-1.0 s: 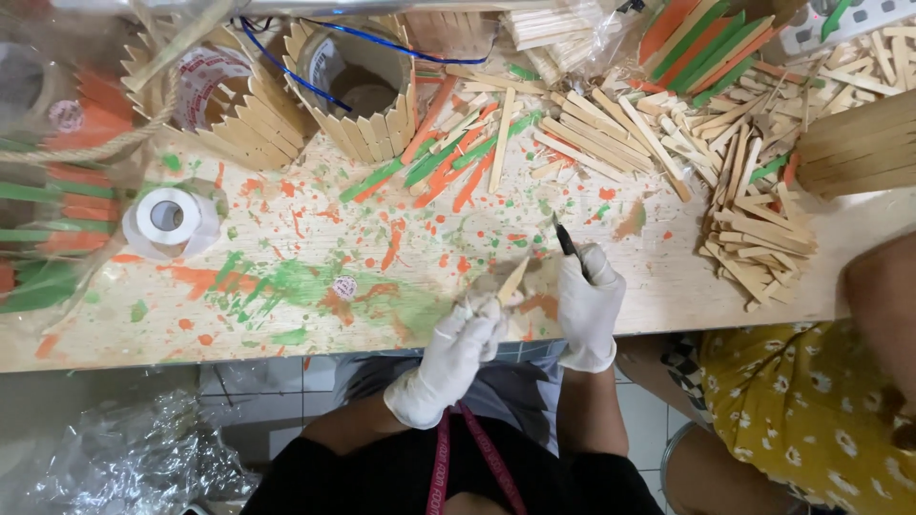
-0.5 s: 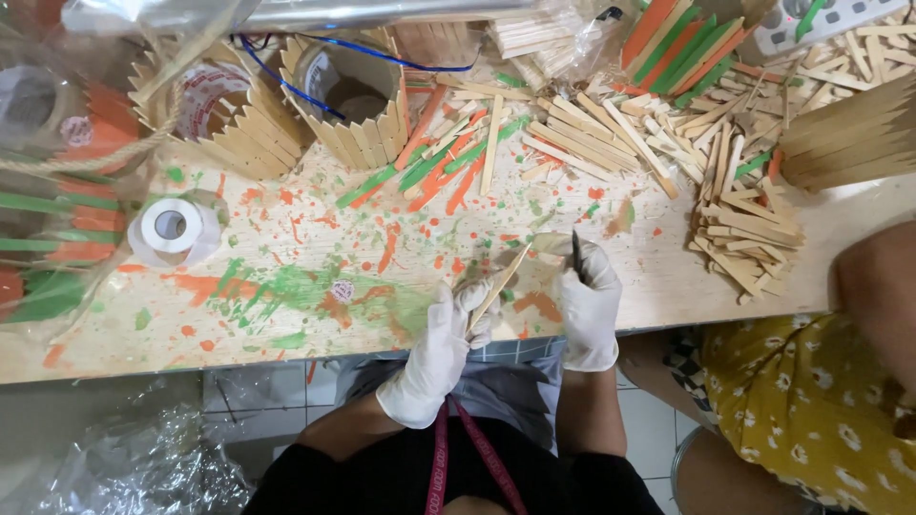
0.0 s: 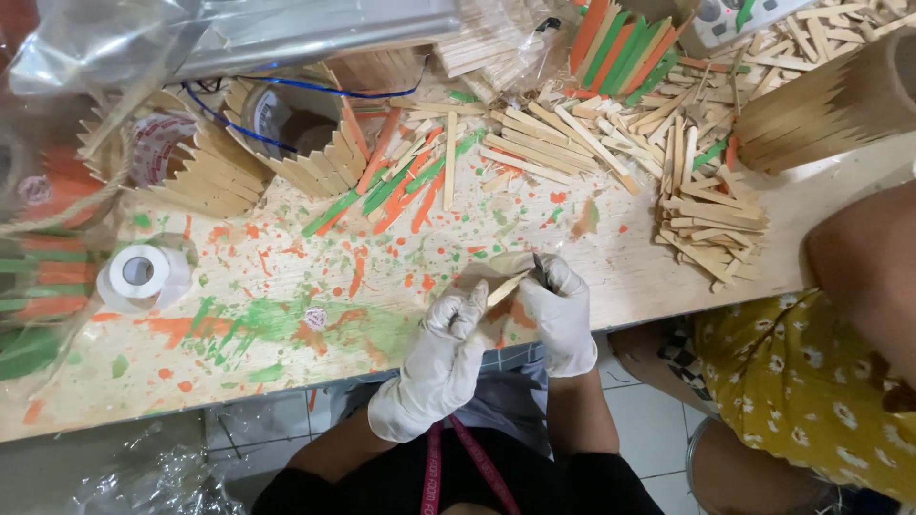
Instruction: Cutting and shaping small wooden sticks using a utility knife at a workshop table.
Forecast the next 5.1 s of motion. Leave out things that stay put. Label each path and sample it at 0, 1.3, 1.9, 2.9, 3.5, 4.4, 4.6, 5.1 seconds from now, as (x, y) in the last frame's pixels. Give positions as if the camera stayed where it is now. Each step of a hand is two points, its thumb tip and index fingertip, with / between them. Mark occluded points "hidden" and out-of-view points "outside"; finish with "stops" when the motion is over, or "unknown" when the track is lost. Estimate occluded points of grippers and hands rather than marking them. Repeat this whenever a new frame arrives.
pointed wooden craft stick: (502, 290) (458, 271) (445, 286) (450, 299) (469, 291) (426, 248) (456, 260) (445, 266)
black utility knife: (542, 275) (499, 284) (510, 292) (494, 287) (497, 261) (500, 259) (496, 257) (494, 252)
left hand: (479, 333)/(471, 330) (449, 289)/(450, 307) (442, 303)/(449, 323) (454, 324)/(458, 350) (452, 313)/(446, 311) (412, 275)/(398, 300) (421, 272)/(404, 297) (432, 287)/(431, 283)
right hand: (521, 281)/(524, 271) (496, 289)/(510, 296) (503, 294)/(514, 302) (503, 284)/(527, 303) (489, 273)/(502, 273) (496, 264)/(503, 239) (495, 245)/(504, 233) (507, 242)/(510, 220)

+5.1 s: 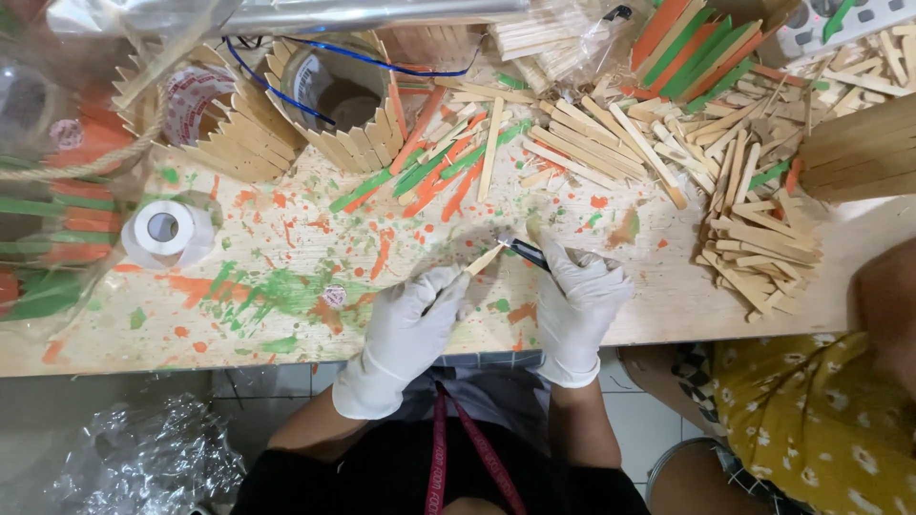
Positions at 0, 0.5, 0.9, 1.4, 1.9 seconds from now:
pointed wooden craft stick: (479, 263) (482, 270) (488, 275) (494, 281) (497, 301)
black utility knife: (532, 256) (530, 284) (552, 278) (533, 292) (566, 260)
left hand: (463, 283)/(463, 279) (469, 284)/(478, 286) (473, 289)/(482, 291) (474, 294)/(488, 298) (479, 299)/(453, 327)
right hand: (547, 247)/(555, 225) (521, 268)/(525, 255) (531, 266)/(537, 253) (519, 287)/(525, 273) (558, 276)/(555, 272)

